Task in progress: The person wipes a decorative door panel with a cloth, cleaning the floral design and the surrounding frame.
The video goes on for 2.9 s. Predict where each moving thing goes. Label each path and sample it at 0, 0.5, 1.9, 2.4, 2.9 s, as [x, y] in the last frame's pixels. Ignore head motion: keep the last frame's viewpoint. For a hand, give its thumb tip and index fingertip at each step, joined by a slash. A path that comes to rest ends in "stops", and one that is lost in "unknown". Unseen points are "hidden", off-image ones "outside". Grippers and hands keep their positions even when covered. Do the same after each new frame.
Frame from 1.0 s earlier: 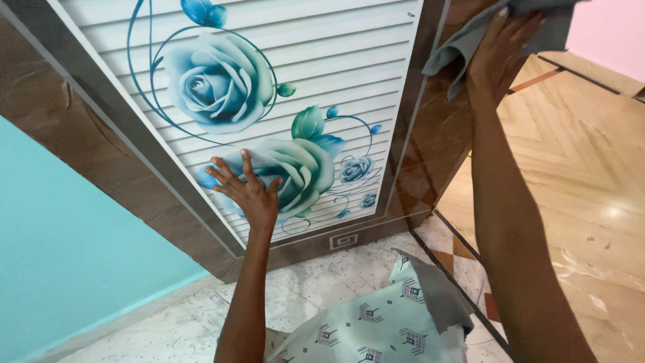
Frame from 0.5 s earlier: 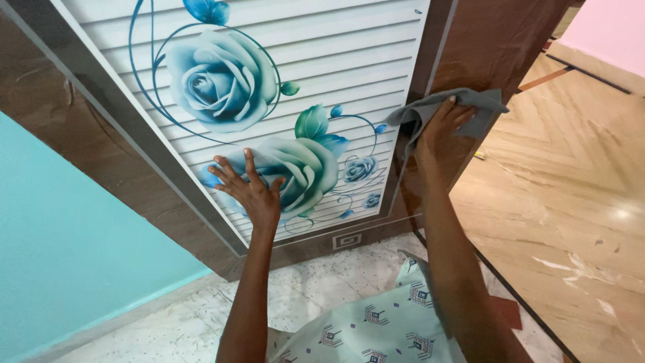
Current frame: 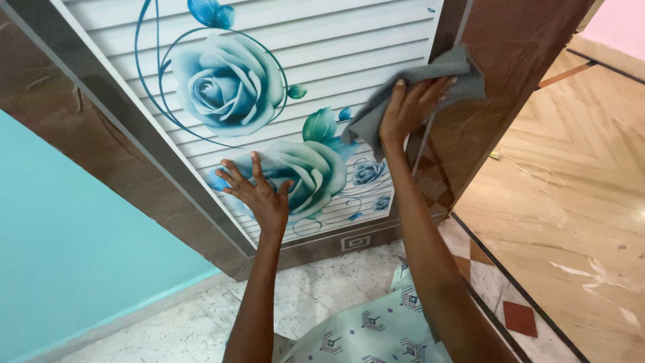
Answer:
grey cleaning cloth: [415, 93] [385, 120] [407, 141] [422, 148] [460, 156]
right hand: [407, 85]/[446, 77] [369, 132]/[366, 103] [412, 135]/[433, 137] [401, 151]/[416, 130] [471, 146]/[493, 145]

